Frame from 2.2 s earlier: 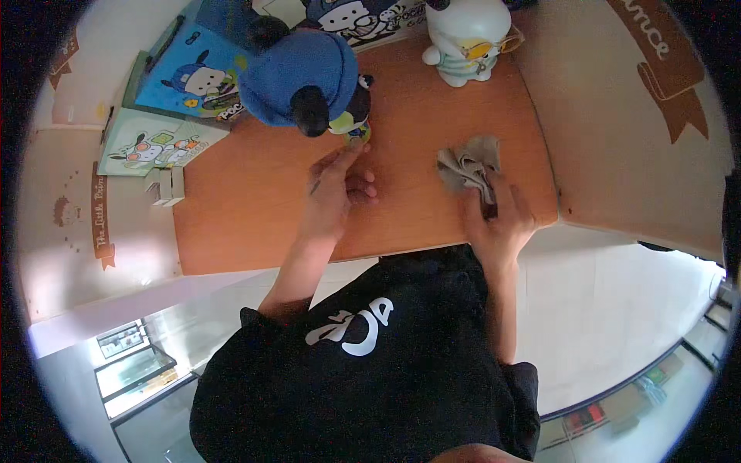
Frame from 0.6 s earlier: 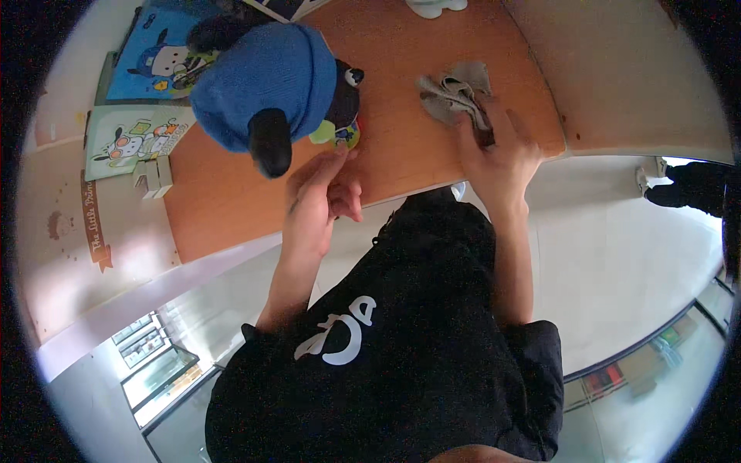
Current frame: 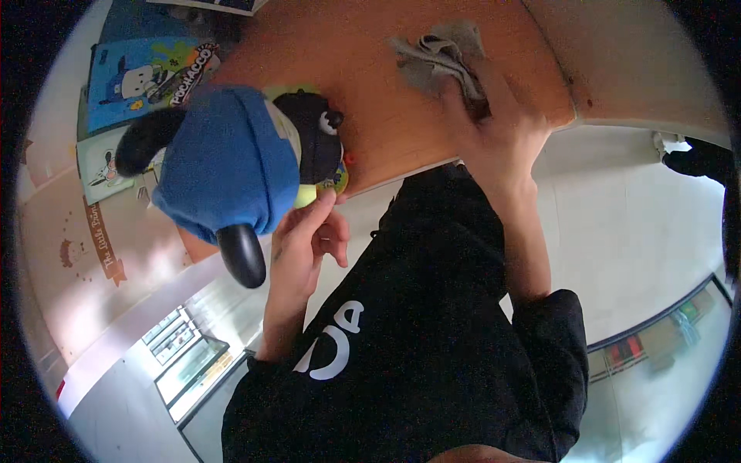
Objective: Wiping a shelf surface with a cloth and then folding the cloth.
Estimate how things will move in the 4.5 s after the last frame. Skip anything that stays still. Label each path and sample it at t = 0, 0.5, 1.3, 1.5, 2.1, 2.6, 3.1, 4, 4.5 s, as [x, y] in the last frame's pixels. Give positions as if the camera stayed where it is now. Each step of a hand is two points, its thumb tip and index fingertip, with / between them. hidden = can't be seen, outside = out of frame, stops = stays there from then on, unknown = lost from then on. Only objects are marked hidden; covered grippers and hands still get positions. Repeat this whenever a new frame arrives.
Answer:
dog figurine with blue knit hat: [241, 162] [249, 199] [254, 216] [270, 239] [273, 252] [276, 261] [282, 273] [262, 246] [233, 220]
gray cloth: [440, 60] [439, 61] [441, 60] [440, 58] [452, 60] [406, 65] stops
left hand: [323, 194]/[343, 199] [332, 219]/[347, 224] [338, 222]/[355, 227] [340, 230]/[356, 236] [300, 248]/[360, 245] [339, 241]/[350, 246] [340, 248]/[352, 254] [338, 235]/[352, 241] [318, 214]/[334, 215]
right hand: [454, 83]/[463, 60] [450, 86]/[462, 60] [450, 83]/[461, 62] [449, 83]/[464, 62] [449, 72]/[468, 46] [419, 88]/[431, 61] [419, 89]/[433, 59] [415, 89]/[428, 61] [417, 91]/[427, 62]

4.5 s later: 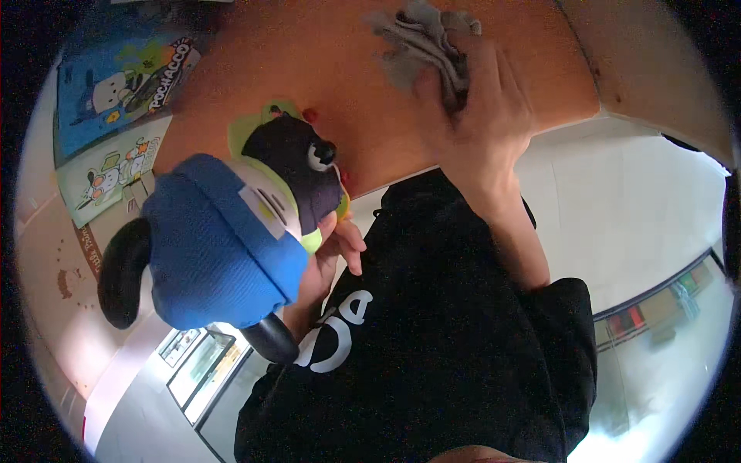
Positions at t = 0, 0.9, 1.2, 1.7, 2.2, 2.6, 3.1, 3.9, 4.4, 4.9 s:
dog figurine with blue knit hat: [234, 226] [191, 119] [179, 90] [169, 90] [164, 110] [148, 152] [142, 159] [139, 161] [142, 172] [149, 172]
gray cloth: [424, 46] [435, 46] [437, 49] [433, 52] [432, 53] [437, 52] [440, 51] [309, 168] [398, 40] [289, 7]
left hand: [327, 210]/[343, 209] [271, 136]/[293, 136] [254, 121]/[275, 122] [209, 123]/[222, 124] [177, 132]/[184, 131] [165, 169]/[171, 166] [164, 172]/[166, 162] [166, 174]/[167, 164] [170, 184]/[169, 173] [174, 184]/[170, 174]
right hand: [434, 73]/[446, 41] [431, 76]/[452, 44] [431, 79]/[451, 47] [429, 82]/[445, 47] [439, 81]/[449, 47] [445, 77]/[454, 46] [444, 77]/[455, 43] [327, 223]/[288, 185] [396, 107]/[374, 28] [310, 59]/[265, 9]

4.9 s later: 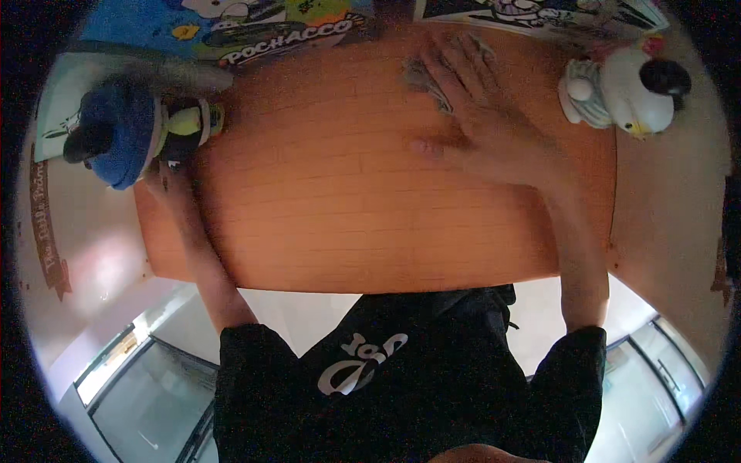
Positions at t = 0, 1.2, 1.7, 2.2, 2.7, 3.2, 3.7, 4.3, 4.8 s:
dog figurine with blue knit hat: [139, 132] [141, 110] [135, 111] [136, 114] [138, 118] [134, 134] [129, 132] [137, 108] [136, 113]
gray cloth: [447, 69] [453, 155] [537, 249] [521, 179] [464, 51] [459, 47] [452, 41] [479, 153] [498, 225]
left hand: [163, 162]/[161, 147] [161, 145]/[166, 125] [161, 140]/[165, 125] [161, 145]/[163, 129] [159, 151]/[159, 133] [160, 159]/[163, 142] [157, 163]/[164, 148] [155, 148]/[157, 126] [159, 152]/[165, 134]
right hand: [426, 129]/[427, 53] [421, 233]/[430, 150] [497, 299]/[540, 228] [486, 248]/[520, 180] [438, 118]/[454, 46] [426, 101]/[450, 41] [436, 109]/[445, 52] [438, 211]/[463, 155] [460, 275]/[488, 218]

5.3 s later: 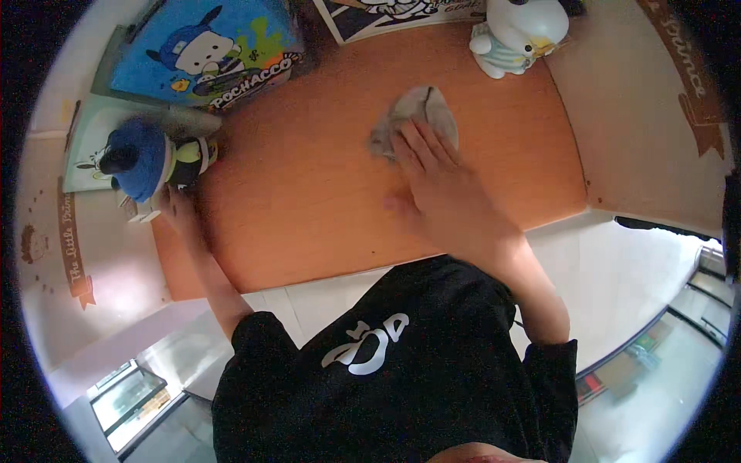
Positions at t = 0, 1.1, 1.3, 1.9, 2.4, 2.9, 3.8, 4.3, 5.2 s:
gray cloth: [415, 124] [388, 52] [386, 50] [429, 111] [521, 191] [440, 72] [427, 45] [492, 153] [459, 132]
left hand: [174, 187]/[176, 176] [176, 198]/[175, 182] [170, 182]/[170, 165] [161, 186]/[159, 167] [171, 180]/[173, 163] [172, 199]/[182, 185] [170, 187]/[177, 173] [167, 182]/[173, 167] [166, 192]/[168, 176]
right hand: [401, 188]/[400, 140] [368, 91]/[375, 53] [372, 96]/[374, 58] [420, 171]/[412, 119] [493, 254]/[504, 197] [417, 115]/[419, 69] [411, 71]/[410, 50] [486, 170]/[484, 163] [463, 125]/[452, 112]

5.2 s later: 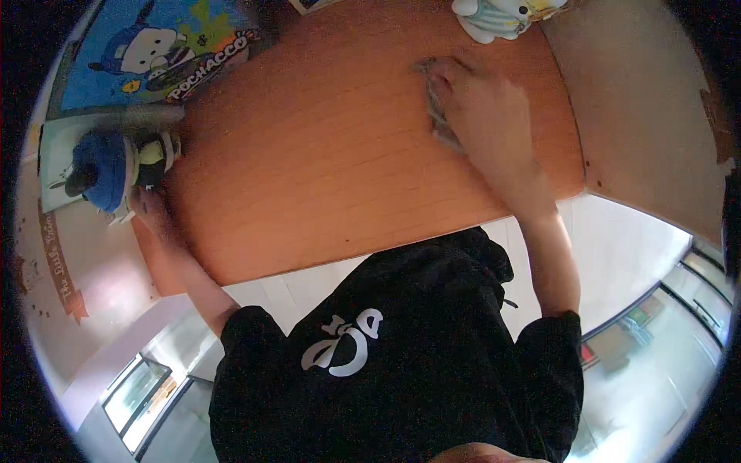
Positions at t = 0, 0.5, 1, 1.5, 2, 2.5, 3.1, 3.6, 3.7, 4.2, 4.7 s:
dog figurine with blue knit hat: [117, 167] [120, 176] [118, 172] [119, 183] [119, 179] [117, 171] [115, 157] [116, 159] [116, 162] stops
gray cloth: [440, 102] [400, 16] outside outside outside [437, 44] [487, 125] [459, 110] [429, 76] hidden hidden
left hand: [141, 190]/[142, 173] [144, 198]/[142, 185] [148, 201]/[152, 182] [143, 195]/[141, 182] [145, 178]/[145, 165] [145, 191]/[144, 176] [145, 184]/[145, 163] [145, 184]/[142, 161] [142, 186]/[139, 163] [135, 193]/[134, 166] [140, 219]/[148, 181]
right hand: [445, 94]/[432, 80] [394, 70]/[403, 44] [383, 35]/[403, 20] [392, 25]/[399, 8] [400, 40]/[412, 25] [380, 49]/[392, 42] [482, 169]/[469, 138] [481, 135]/[462, 111] [449, 97]/[434, 76] [400, 53]/[405, 46] [388, 58]/[406, 49]

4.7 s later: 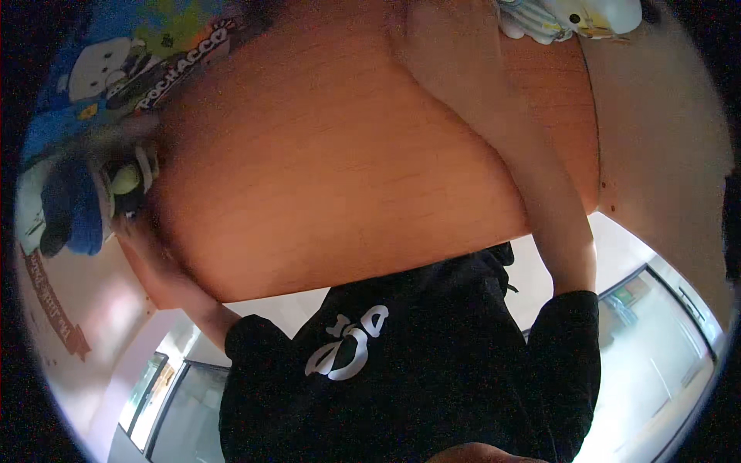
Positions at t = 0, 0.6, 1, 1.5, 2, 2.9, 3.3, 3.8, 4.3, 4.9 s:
dog figurine with blue knit hat: [93, 199] [93, 185] [93, 180] [91, 168] [90, 175] [101, 178] [98, 183] [100, 164] [96, 167] [92, 168]
gray cloth: hidden hidden [462, 16] [535, 199] [509, 187] hidden hidden outside [451, 88] [482, 222]
left hand: [127, 257]/[128, 213] [134, 243]/[136, 206] [113, 197]/[115, 170] [131, 189]/[135, 168] [122, 195]/[124, 182] [127, 199]/[127, 184] [126, 200]/[125, 184] [119, 188]/[117, 172] [123, 188]/[119, 170] [123, 190]/[125, 176]
right hand: [402, 48]/[421, 36] [421, 33]/[440, 21] [425, 52]/[432, 21] [505, 229]/[520, 199] [510, 211]/[509, 190] outside outside outside/[434, 4] [449, 103]/[452, 102] [477, 239]/[479, 242]

